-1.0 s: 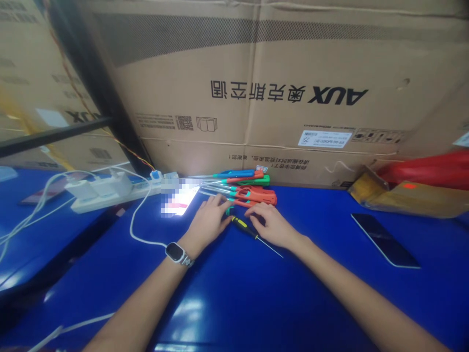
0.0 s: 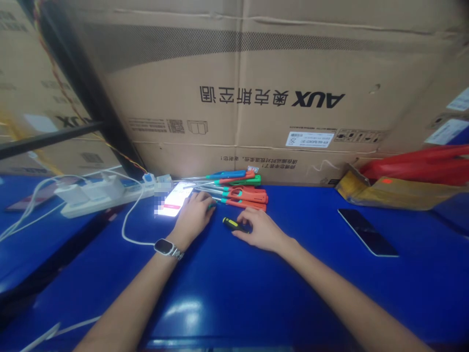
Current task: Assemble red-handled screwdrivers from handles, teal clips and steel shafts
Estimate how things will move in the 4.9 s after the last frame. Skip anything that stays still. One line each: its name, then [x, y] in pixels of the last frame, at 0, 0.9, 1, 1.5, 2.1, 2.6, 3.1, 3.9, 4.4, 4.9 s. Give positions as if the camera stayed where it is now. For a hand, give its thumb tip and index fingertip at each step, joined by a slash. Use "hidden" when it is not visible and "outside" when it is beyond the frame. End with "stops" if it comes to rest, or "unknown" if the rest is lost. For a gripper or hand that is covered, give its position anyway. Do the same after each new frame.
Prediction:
black and yellow screwdriver: [239, 227] [241, 228] [241, 228] [241, 228] [241, 228] [241, 228] [237, 228] [242, 182] [250, 185] [260, 190]
red-handled tool with steel shaft: [237, 203] [238, 203] [238, 203] [240, 202] [243, 199] [226, 215] [224, 216] [224, 219] [224, 218] [228, 219]
left hand: [213, 207]/[215, 205] [224, 204]/[227, 202] [225, 204]/[229, 202] [228, 204]/[233, 197] [229, 198]/[236, 191] [216, 219]/[220, 210] [215, 224]/[218, 215] [221, 220]/[218, 212] [222, 211]/[222, 208] [227, 211]/[228, 216]
right hand: [235, 234]/[238, 226] [263, 209]/[263, 207] [263, 212]/[267, 207] [264, 212]/[261, 208] [260, 209]/[260, 209] [247, 221]/[246, 211] [243, 230]/[247, 219] [230, 188]/[235, 187] [238, 188]/[243, 188] [248, 189]/[252, 190]

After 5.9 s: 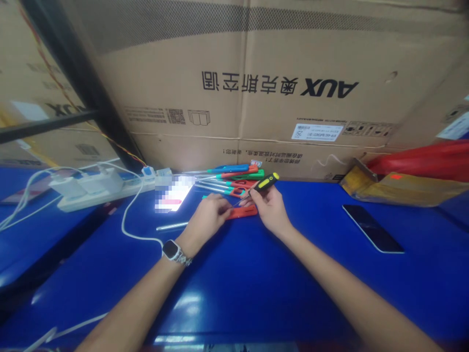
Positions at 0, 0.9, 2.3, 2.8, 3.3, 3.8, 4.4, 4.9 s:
black and yellow screwdriver: [262, 185] [261, 184] [260, 182] [255, 179] [265, 184] [254, 179] [248, 174] [247, 177]
left hand: [230, 209]/[231, 213] [230, 209]/[232, 214] [247, 214]/[246, 210] [246, 215]/[246, 212] [245, 213]/[244, 209] [244, 213]/[243, 211] [257, 179]/[252, 176] [249, 187]/[249, 181]
right hand: [249, 188]/[252, 189] [249, 189]/[251, 190] [251, 188]/[253, 185] [244, 188]/[248, 183] [249, 196]/[248, 196] [240, 194]/[246, 198] [241, 195]/[246, 196] [245, 192]/[244, 196]

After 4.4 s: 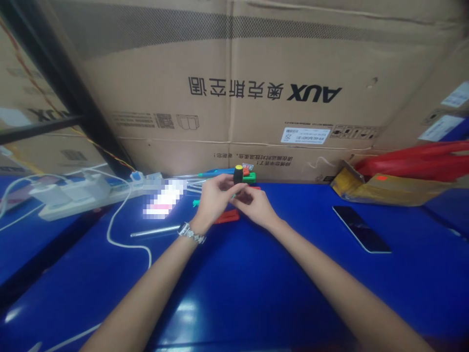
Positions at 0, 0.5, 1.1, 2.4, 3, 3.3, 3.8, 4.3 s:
black and yellow screwdriver: [238, 179] [236, 182] [243, 183] [246, 184] [242, 185] [246, 184] [243, 184] [247, 187]
left hand: [246, 183]/[242, 181] [239, 192]/[239, 185] [237, 224]/[232, 221] stops
right hand: [231, 199]/[237, 200] [234, 197]/[234, 200] [238, 192]/[234, 197] [228, 192]/[242, 193] [227, 195]/[244, 195] [241, 190]/[238, 194] [233, 194]/[234, 190] [229, 196]/[238, 193]

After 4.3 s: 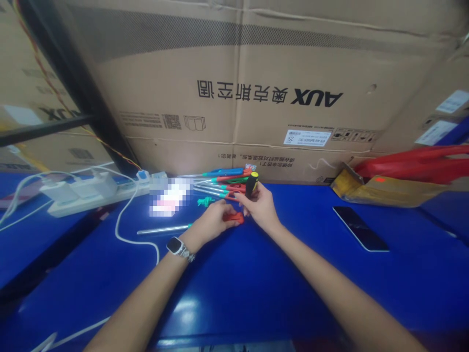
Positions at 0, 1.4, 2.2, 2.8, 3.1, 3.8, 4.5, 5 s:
black and yellow screwdriver: [251, 186] [259, 223] [263, 226] stops
red-handled tool with steel shaft: [229, 217] [235, 212] [239, 197] [231, 197] [233, 197] [239, 198] [238, 200] [234, 201]
left hand: [241, 222]/[236, 219] [237, 216]/[241, 212] [234, 190]/[238, 189] [223, 197]/[229, 194] [231, 210]/[231, 213] [240, 218]/[243, 205] [239, 217]/[242, 207] [238, 219]/[238, 223]
right hand: [234, 194]/[242, 192] [255, 226]/[267, 229] [255, 192]/[253, 186] [253, 200]/[251, 183] [253, 203]/[254, 191] [255, 194]/[250, 193] [252, 202]/[248, 200] [253, 207]/[258, 214]

